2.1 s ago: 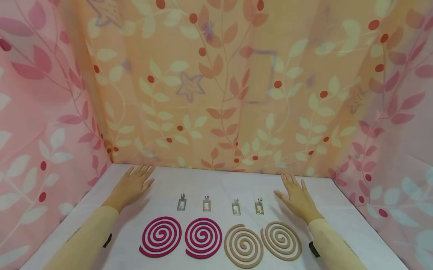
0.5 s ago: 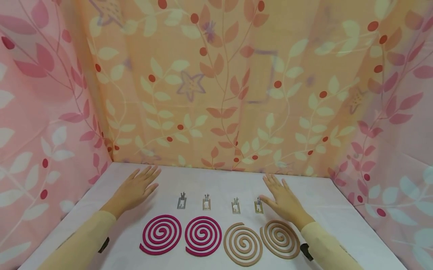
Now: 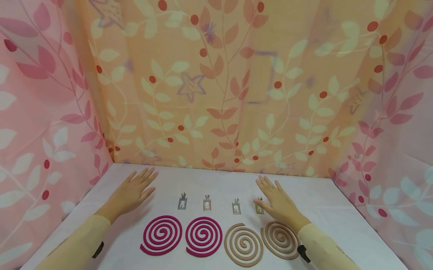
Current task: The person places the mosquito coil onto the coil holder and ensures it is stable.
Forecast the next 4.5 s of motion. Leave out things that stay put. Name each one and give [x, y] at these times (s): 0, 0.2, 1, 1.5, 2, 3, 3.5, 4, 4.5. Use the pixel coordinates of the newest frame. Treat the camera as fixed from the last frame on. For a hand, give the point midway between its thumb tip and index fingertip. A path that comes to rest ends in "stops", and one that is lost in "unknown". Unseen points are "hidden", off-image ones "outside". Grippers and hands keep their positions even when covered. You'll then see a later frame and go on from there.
left hand: [153, 183] [153, 184] [151, 191] [151, 194] [151, 197] [152, 201] [152, 205] [150, 208] [151, 209]
right hand: [255, 191] [252, 193] [244, 199] [236, 203] [228, 208] [215, 219] [205, 225] [196, 227] [189, 228]

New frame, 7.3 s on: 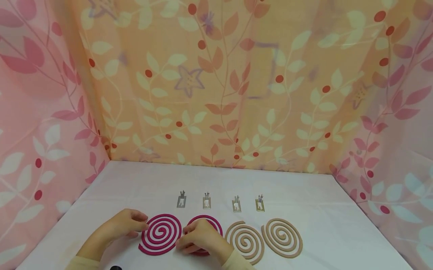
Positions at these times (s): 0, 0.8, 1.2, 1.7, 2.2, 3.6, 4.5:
magenta spiral mosquito coil: [161, 233] [161, 233] [159, 234] [159, 233] [161, 229] [169, 218] [174, 212]
left hand: [146, 224] [147, 225] [143, 227] [142, 226] [145, 223] [152, 211] [158, 205]
right hand: [176, 240] [175, 240] [175, 240] [176, 237] [178, 229] [186, 221] [191, 214]

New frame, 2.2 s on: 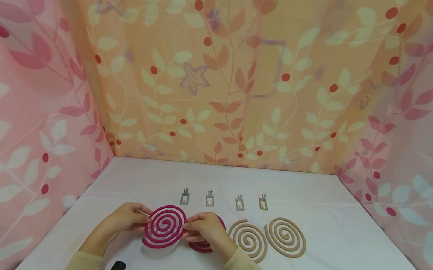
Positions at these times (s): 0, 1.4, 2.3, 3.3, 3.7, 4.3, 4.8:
magenta spiral mosquito coil: [164, 226] [173, 215] [178, 209] [179, 202] [180, 198] [183, 195] [184, 193]
left hand: [149, 219] [155, 208] [162, 202] [161, 196] [164, 192] [168, 189] [169, 187]
right hand: [181, 226] [189, 218] [195, 212] [195, 204] [197, 201] [198, 198] [198, 196]

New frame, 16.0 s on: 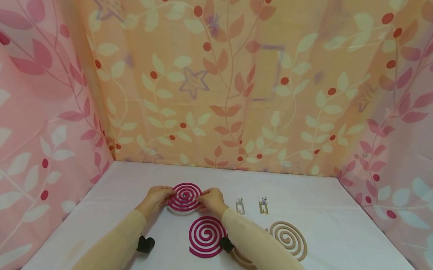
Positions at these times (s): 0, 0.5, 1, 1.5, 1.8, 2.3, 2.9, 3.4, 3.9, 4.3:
left hand: [173, 192] [171, 191] [170, 191] [164, 191] [161, 189] [163, 194] [167, 202] [171, 209] [176, 216] [181, 223]
right hand: [197, 198] [195, 199] [195, 200] [199, 196] [209, 193] [225, 201] [229, 213] [230, 225] [230, 231] [229, 230]

